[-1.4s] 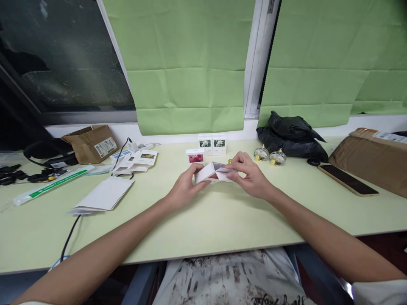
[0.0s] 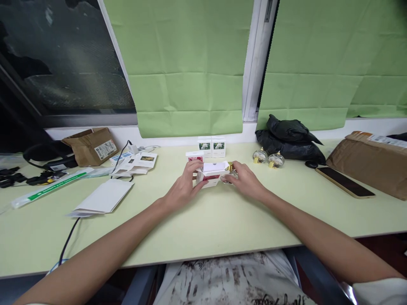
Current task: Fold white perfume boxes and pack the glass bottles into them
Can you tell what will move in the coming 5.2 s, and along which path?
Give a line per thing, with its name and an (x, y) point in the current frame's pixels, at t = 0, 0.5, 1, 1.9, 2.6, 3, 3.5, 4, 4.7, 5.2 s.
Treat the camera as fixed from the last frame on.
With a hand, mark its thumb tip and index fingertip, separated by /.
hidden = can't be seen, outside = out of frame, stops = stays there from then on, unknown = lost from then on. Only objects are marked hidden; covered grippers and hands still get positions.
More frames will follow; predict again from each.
white perfume box with pink flower picture: (212, 175) (211, 177) (214, 179) (217, 183) (216, 183) (218, 184) (219, 185) (218, 184) (217, 186) (218, 190)
round glass perfume bottle with gold cap: (231, 169) (237, 159) (226, 164) (217, 174) (217, 173) (219, 176) (219, 179) (219, 176) (217, 181) (217, 185)
left hand: (207, 182)/(205, 167) (207, 183)/(205, 169) (204, 184)/(212, 180) (216, 190)/(217, 178) (217, 189)/(218, 178) (216, 190)/(219, 178) (212, 190)/(215, 179) (216, 190)/(218, 178) (211, 190)/(215, 179) (210, 192)/(215, 179)
right hand: (227, 176)/(230, 172) (237, 158)/(240, 158) (230, 167)/(234, 159) (225, 175)/(221, 170) (227, 172)/(216, 158) (227, 174)/(216, 170) (228, 178)/(218, 178) (227, 175)/(215, 163) (228, 181)/(214, 172) (222, 189)/(217, 164)

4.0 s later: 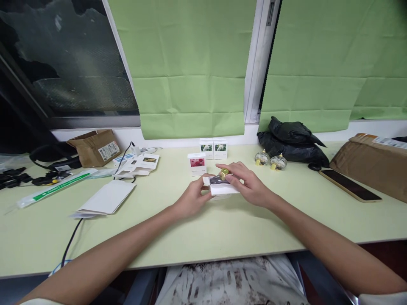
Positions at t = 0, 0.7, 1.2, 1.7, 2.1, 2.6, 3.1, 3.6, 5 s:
white perfume box with pink flower picture: (219, 186) (218, 188) (219, 192) (219, 192) (223, 194) (218, 186) stops
round glass perfume bottle with gold cap: (220, 178) (218, 183) (219, 187) (219, 188) (219, 190) hidden hidden hidden hidden
left hand: (218, 192)/(219, 180) (212, 192)/(216, 181) (211, 194)/(217, 180) (211, 194)/(216, 181) (213, 195)/(219, 185) (216, 187)/(214, 177) (212, 187)/(210, 173) (211, 183)/(203, 175) (211, 184)/(210, 178)
right hand: (228, 177)/(216, 165) (230, 183)/(216, 174) (223, 191)/(218, 166) (223, 190)/(216, 172) (220, 190)/(213, 183) (231, 170)/(226, 170) (229, 174)/(223, 177) (235, 172)/(221, 175) (229, 175)/(225, 166)

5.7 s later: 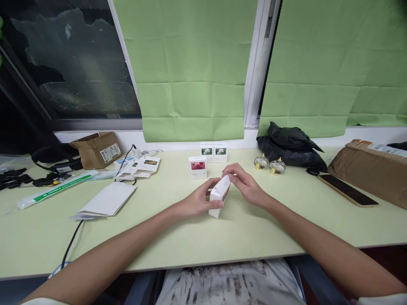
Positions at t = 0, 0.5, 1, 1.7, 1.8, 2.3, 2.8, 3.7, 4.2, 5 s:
white perfume box with pink flower picture: (219, 196) (216, 191) (217, 194) (217, 193) (217, 193) (216, 193) (220, 194) (223, 192) (219, 192) (228, 174)
left hand: (226, 205)/(226, 182) (225, 208)/(219, 179) (227, 211)/(222, 182) (220, 195)/(220, 176) (221, 194)/(220, 176) (222, 207)/(221, 180) (222, 210)/(219, 178) (221, 204)/(218, 180) (214, 189)/(216, 178) (187, 172)/(185, 163)
right hand: (231, 175)/(224, 178) (225, 181)/(224, 173) (223, 185)/(221, 179) (227, 179)/(223, 177) (225, 184)/(220, 177) (220, 198)/(214, 177) (220, 198)/(216, 178) (221, 196)/(218, 175) (225, 186)/(220, 176) (232, 175)/(233, 164)

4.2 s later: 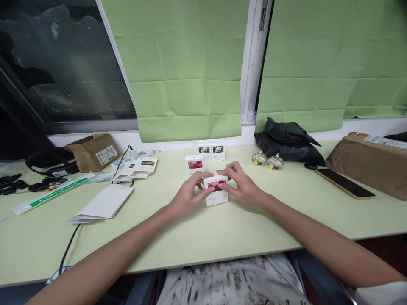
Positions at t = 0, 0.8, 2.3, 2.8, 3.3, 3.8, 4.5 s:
white perfume box with pink flower picture: (216, 191) (226, 172) (222, 166) (222, 166) (221, 160) (217, 154) (218, 156)
white perfume box with pink flower picture: (195, 165) (195, 165) (205, 167) (204, 166) (205, 162) (202, 156) (203, 156)
left hand: (212, 188)/(213, 177) (184, 171)/(181, 162) (198, 176)/(199, 167) (199, 176)/(198, 166) (202, 170)/(199, 161) (203, 165)/(198, 154) (198, 166)/(198, 160)
right hand: (222, 184)/(217, 175) (230, 173)/(230, 162) (231, 170)/(229, 165) (231, 169)/(229, 163) (228, 166)/(226, 160) (223, 163)/(222, 154) (224, 166)/(223, 159)

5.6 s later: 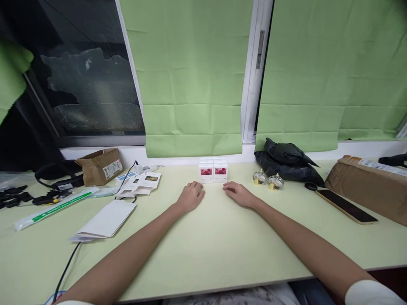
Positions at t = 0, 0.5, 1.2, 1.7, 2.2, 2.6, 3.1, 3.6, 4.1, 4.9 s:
white perfume box with yellow-brown picture: (148, 180) (148, 180) (148, 180) (148, 180) (148, 180) (160, 183) (205, 212) (219, 202) stops
left hand: (203, 191)/(203, 189) (203, 191)/(203, 189) (204, 191)/(204, 189) (204, 191)/(204, 189) (171, 176)/(165, 173) (168, 186)/(161, 186) (201, 220)/(205, 210) (212, 207)/(217, 200) (206, 208)/(218, 199) (208, 206)/(215, 197)
right hand: (226, 192)/(222, 191) (226, 196)/(220, 191) (233, 187)/(230, 189) (258, 171)/(260, 166) (250, 175)/(252, 169) (243, 176)/(243, 171) (227, 195)/(230, 200) (227, 200)/(230, 202) (227, 196)/(228, 195) (228, 199)/(226, 193)

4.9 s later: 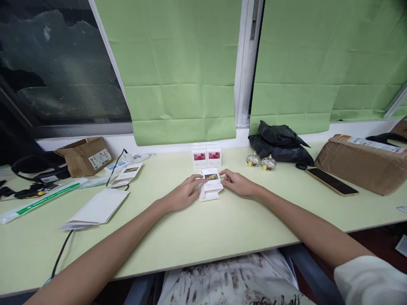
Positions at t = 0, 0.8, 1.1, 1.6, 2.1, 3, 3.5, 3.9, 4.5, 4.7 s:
white perfume box with yellow-brown picture: (211, 183) (210, 184) (210, 184) (210, 184) (210, 184) (204, 184) (205, 183) (204, 184) (203, 180) (202, 180)
left hand: (201, 190)/(208, 181) (202, 190)/(210, 182) (202, 190)/(210, 181) (202, 190)/(209, 181) (199, 193)/(208, 181) (202, 193)/(201, 186) (201, 193)/(206, 181) (199, 201)/(207, 179) (204, 193)/(206, 182) (204, 191)/(205, 184)
right hand: (221, 181)/(219, 177) (222, 183)/(219, 177) (222, 183)/(219, 176) (221, 183)/(218, 177) (221, 182)/(218, 177) (214, 192)/(212, 176) (217, 189)/(212, 176) (217, 193)/(217, 180) (215, 191)/(212, 192) (215, 189)/(212, 192)

